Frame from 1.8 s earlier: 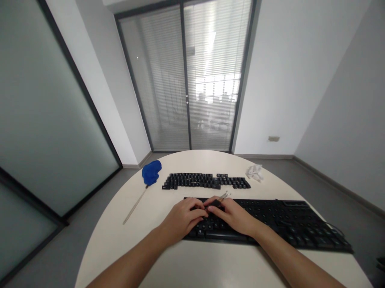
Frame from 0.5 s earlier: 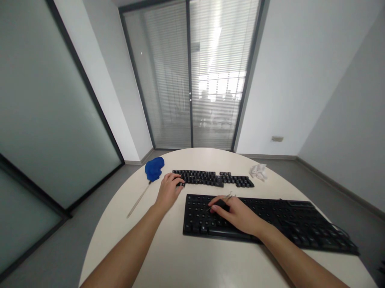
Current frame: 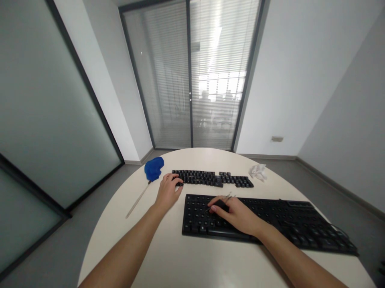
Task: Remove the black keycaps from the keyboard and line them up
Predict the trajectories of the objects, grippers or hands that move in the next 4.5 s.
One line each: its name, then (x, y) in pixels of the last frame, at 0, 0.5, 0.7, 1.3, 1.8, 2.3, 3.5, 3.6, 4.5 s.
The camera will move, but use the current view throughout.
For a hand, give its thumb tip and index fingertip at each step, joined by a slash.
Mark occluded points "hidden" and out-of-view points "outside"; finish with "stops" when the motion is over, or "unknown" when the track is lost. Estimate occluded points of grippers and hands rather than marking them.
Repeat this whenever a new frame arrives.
wire keycap puller: (221, 204) (228, 200) (225, 204) (223, 210) (224, 204) (226, 196) stops
black keycap: hidden hidden hidden hidden (220, 222) (214, 204) (210, 206) (210, 206) (212, 209)
left hand: (181, 186)/(183, 183) (188, 186)/(190, 183) (203, 206)/(207, 197) (210, 232)/(217, 206) (210, 232)/(217, 207) (211, 212)/(212, 204) (211, 209)/(215, 204) (212, 209)/(215, 205) (213, 212)/(215, 210)
right hand: (212, 206)/(209, 207) (219, 200)/(221, 211) (218, 207)/(220, 214) (216, 215)/(215, 217) (218, 207)/(222, 219) (217, 199)/(216, 205) (217, 200)/(213, 198) (217, 200)/(213, 199) (215, 199)/(213, 202)

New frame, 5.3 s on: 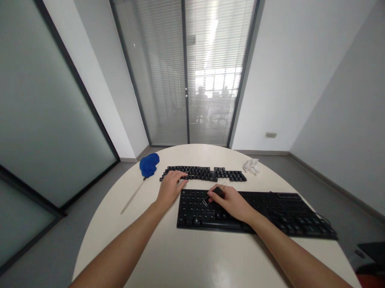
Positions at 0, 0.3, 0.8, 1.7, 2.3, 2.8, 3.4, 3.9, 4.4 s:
wire keycap puller: (217, 192) (217, 192) (218, 192) (224, 194) (222, 197) (229, 194) (222, 200) (217, 201) (219, 199)
left hand: (187, 180)/(188, 177) (183, 181)/(184, 178) (181, 181)/(182, 179) (193, 189)/(195, 184) (205, 225)/(211, 205) (201, 219)/(207, 205) (200, 215)/(205, 205) (199, 214)/(205, 205) (207, 217)/(209, 206)
right hand: (209, 192)/(209, 198) (208, 192)/(209, 198) (209, 192)/(209, 198) (216, 194)/(220, 205) (214, 201)/(214, 205) (221, 187)/(219, 196) (214, 198)/(213, 209) (209, 201)/(212, 212) (211, 198)/(215, 211)

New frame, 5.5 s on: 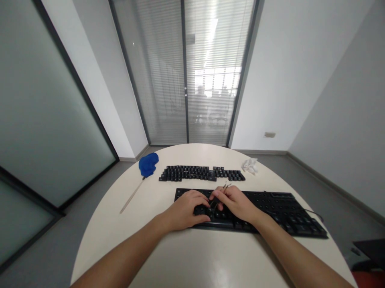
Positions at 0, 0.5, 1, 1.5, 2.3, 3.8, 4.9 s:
black keycap: (211, 210) (206, 204) (207, 207) (206, 209) (180, 178) stops
left hand: (211, 219)/(211, 209) (204, 214)/(209, 204) (206, 211)/(210, 206) (207, 209)/(210, 208) (184, 180)/(185, 177) (181, 182)/(182, 178) (182, 181)/(186, 175)

